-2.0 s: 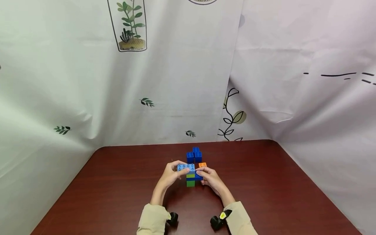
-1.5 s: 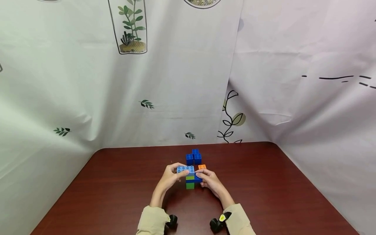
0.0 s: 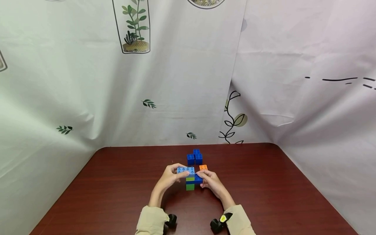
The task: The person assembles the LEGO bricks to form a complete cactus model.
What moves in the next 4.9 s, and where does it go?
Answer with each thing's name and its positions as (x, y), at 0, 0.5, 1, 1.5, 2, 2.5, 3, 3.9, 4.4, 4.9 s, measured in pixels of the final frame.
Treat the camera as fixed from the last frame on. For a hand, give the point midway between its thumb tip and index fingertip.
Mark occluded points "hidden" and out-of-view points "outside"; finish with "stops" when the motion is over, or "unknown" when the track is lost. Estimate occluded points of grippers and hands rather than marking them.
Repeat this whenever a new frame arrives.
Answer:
dark blue square brick: (191, 159) (191, 159) (191, 159) (191, 159) (190, 159) (190, 159) (187, 161) (175, 162) stops
left hand: (185, 173) (186, 173) (181, 168) (180, 158) (186, 156) (189, 160) (186, 162) (175, 164) (171, 160) (174, 161)

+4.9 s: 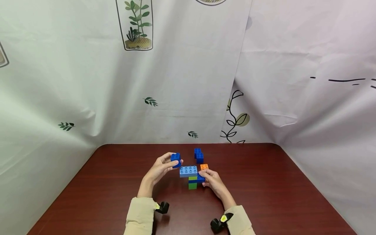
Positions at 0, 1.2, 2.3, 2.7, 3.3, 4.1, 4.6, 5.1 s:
green and blue LEGO cactus assembly: (193, 177) (192, 175) (192, 175) (192, 175) (192, 176) (191, 175) (187, 175) (184, 175)

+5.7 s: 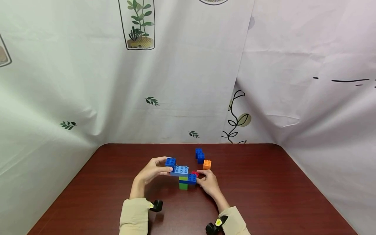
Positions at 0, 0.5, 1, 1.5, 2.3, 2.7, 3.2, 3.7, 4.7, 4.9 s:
flat red brick: (194, 174) (196, 174) (198, 171) (204, 169) (197, 171) stops
right hand: (194, 179) (194, 179) (197, 173) (203, 170) (195, 170) (193, 171) stops

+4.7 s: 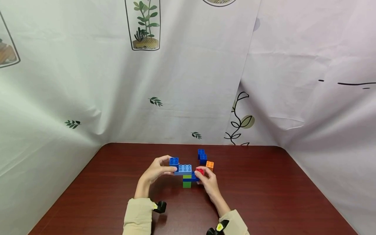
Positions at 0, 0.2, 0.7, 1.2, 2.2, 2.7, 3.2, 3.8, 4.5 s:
right hand: (193, 172) (193, 172) (193, 172) (193, 173) (192, 174) (197, 170) (205, 169) (211, 169) (209, 167)

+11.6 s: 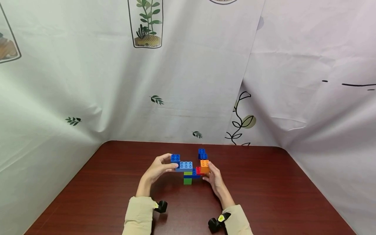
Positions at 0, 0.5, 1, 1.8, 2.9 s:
right hand: (204, 165) (207, 165) (203, 159) (205, 158) (203, 149)

